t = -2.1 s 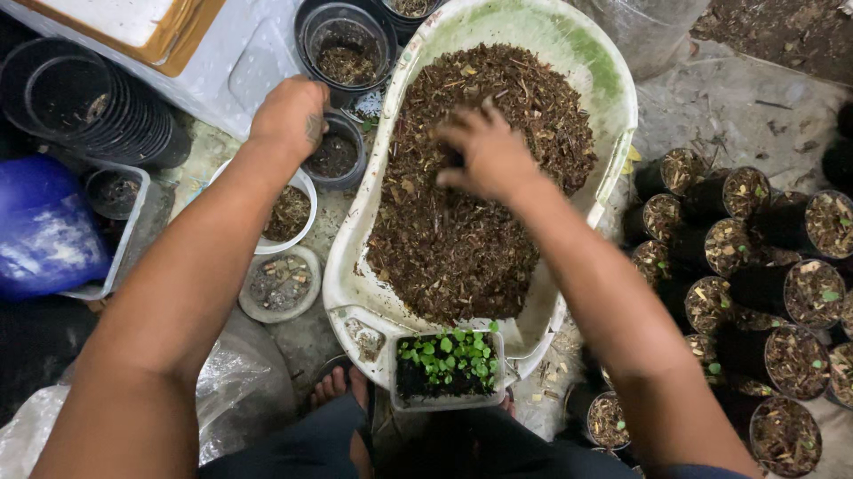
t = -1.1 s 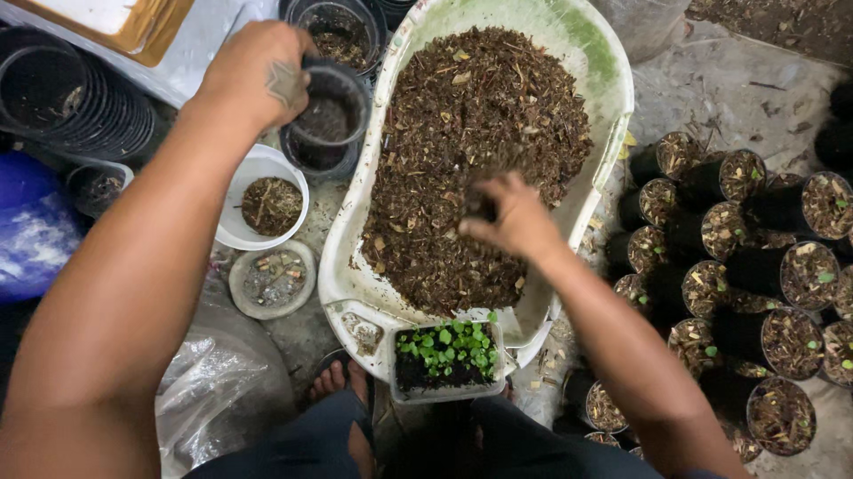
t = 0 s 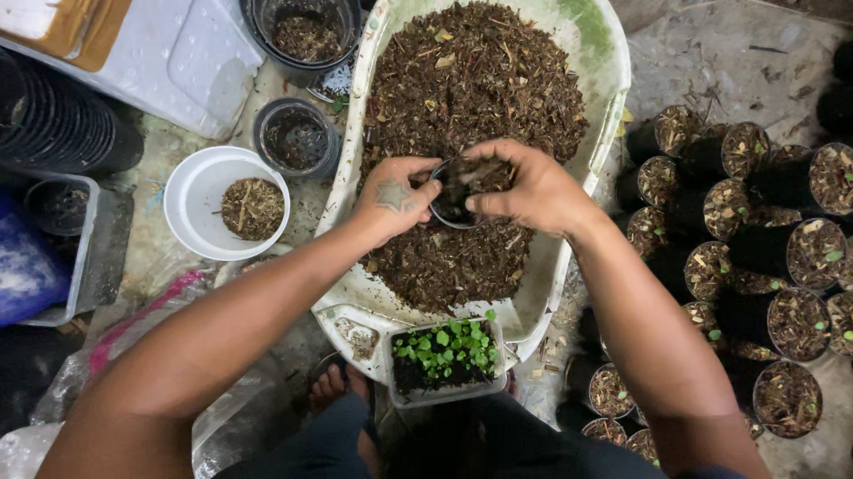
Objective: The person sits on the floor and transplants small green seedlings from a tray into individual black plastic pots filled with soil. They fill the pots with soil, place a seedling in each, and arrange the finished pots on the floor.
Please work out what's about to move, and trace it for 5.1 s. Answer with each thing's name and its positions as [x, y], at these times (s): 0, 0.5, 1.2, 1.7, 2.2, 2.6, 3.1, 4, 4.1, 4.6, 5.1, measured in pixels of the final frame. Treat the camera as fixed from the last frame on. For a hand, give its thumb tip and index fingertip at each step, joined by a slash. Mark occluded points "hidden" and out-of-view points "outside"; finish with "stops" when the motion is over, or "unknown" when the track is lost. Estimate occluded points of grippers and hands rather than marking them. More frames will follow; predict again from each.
left hand: [439, 185]/[441, 162] [426, 191]/[421, 170] [429, 197]/[424, 177] [427, 199]/[423, 171] [440, 209]/[438, 184] [405, 312]/[407, 298] [384, 394]/[379, 380] [406, 405]/[404, 394] [408, 407]/[404, 395] [407, 401]/[407, 393] [405, 395]/[406, 388]
right hand: [471, 209]/[465, 160] [508, 171]/[518, 172] [503, 211]/[511, 189] [505, 163]/[525, 132] [512, 231]/[520, 204] [517, 306]/[516, 286] [519, 332]/[516, 323] [515, 338]/[506, 327] stops

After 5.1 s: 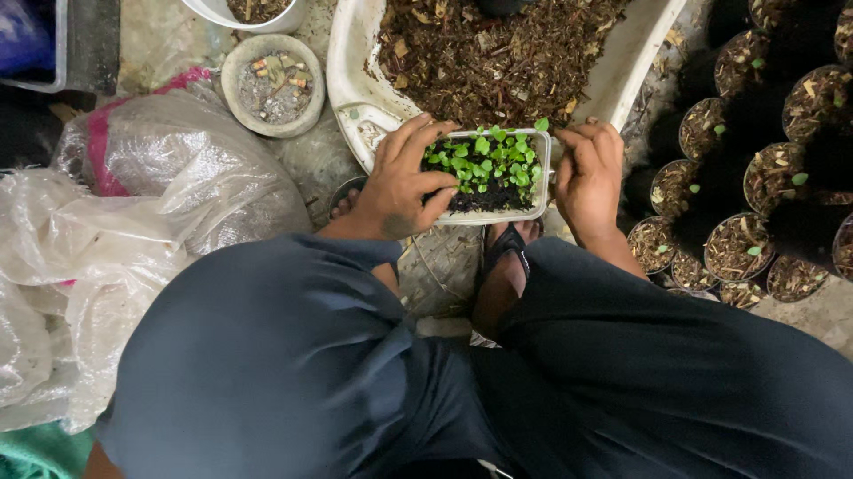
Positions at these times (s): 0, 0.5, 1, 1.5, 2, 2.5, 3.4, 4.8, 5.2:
small green seedling: hidden hidden [446, 164] outside outside outside outside outside outside
left hand: [449, 195]/[450, 188] [445, 196]/[449, 187] [445, 177]/[441, 165] outside outside outside outside outside outside
right hand: [569, 151]/[559, 134] [568, 151]/[560, 134] [570, 145]/[570, 122] [607, 15]/outside outside [552, 7]/outside outside outside [544, 71]/[556, 37]

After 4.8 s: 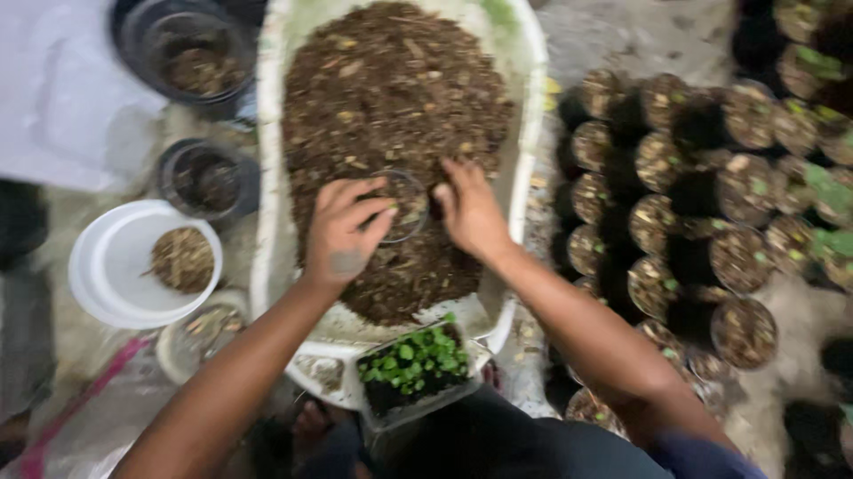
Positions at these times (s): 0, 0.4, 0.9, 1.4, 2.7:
right hand: [439, 188]/[446, 156] [442, 267]/[444, 232] [446, 241]/[434, 187] [422, 238]/[411, 223] [418, 195]/[398, 166]

